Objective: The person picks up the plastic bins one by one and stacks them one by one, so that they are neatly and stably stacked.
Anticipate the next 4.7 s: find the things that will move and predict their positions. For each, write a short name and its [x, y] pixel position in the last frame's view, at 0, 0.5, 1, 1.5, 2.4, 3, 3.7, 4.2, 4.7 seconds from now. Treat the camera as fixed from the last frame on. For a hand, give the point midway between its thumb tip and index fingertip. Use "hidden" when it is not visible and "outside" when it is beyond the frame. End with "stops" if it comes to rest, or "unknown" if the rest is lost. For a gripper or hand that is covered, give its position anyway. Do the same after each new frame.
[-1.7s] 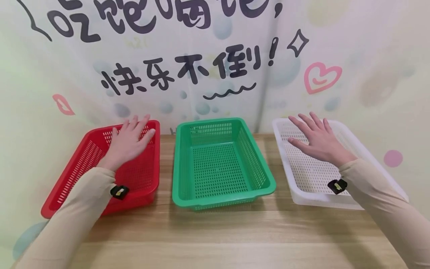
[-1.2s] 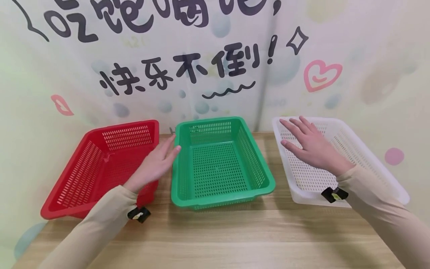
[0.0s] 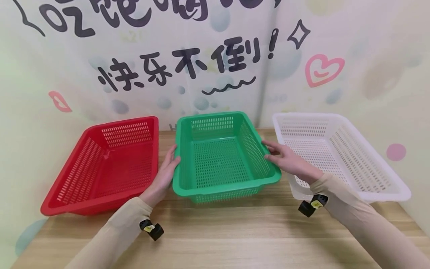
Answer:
green plastic basket: [221, 155] [215, 146] [208, 145] [195, 138] [160, 130] [132, 133] [109, 138] [91, 144] [99, 156]
left hand: [177, 150] [169, 141] [159, 139] [146, 131] [105, 123] [73, 129] [44, 135] [23, 142] [38, 156]
right hand: [263, 149] [261, 141] [253, 136] [240, 124] [207, 115] [182, 123] [162, 127] [148, 133] [149, 143]

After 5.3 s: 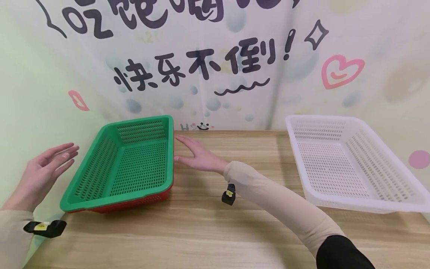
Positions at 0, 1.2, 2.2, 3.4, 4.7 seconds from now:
left hand: [72, 150] [143, 143] [186, 153] [226, 167] [261, 178]
right hand: [175, 146] [224, 134] [265, 126] [327, 144] [385, 151]

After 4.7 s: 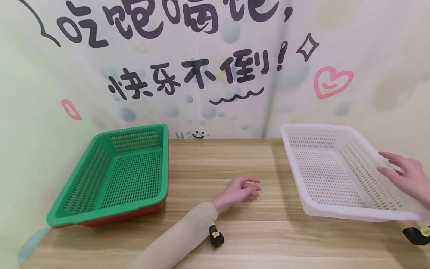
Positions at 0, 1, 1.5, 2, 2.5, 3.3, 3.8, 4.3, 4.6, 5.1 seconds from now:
white plastic basket: [337, 171] [337, 171] [337, 171] [326, 170] [314, 167] [292, 163] [273, 161] [264, 158] [258, 155] [244, 151]
left hand: [257, 186] [297, 160] [294, 160] [284, 162] [271, 160] [249, 156] [232, 155] [220, 151] [213, 147] [198, 141]
right hand: [377, 158] [381, 164] [379, 166] [371, 166] [359, 161] [336, 156] [317, 155] [308, 151] [304, 150] [291, 146]

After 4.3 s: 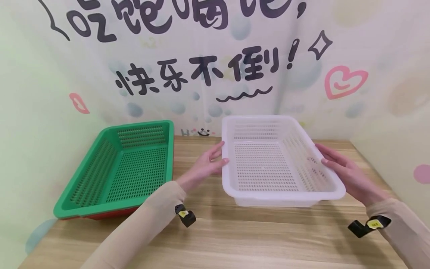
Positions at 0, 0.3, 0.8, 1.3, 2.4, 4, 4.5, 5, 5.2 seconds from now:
white plastic basket: [271, 160] [265, 156] [251, 152] [237, 149] [204, 141] [141, 142] [127, 143] [121, 149] [128, 169]
left hand: [226, 150] [219, 146] [204, 139] [191, 138] [155, 130] [83, 132] [69, 133] unknown
right hand: [317, 153] [313, 152] [299, 148] [286, 144] [253, 130] [194, 130] [183, 131] [176, 136] [178, 137]

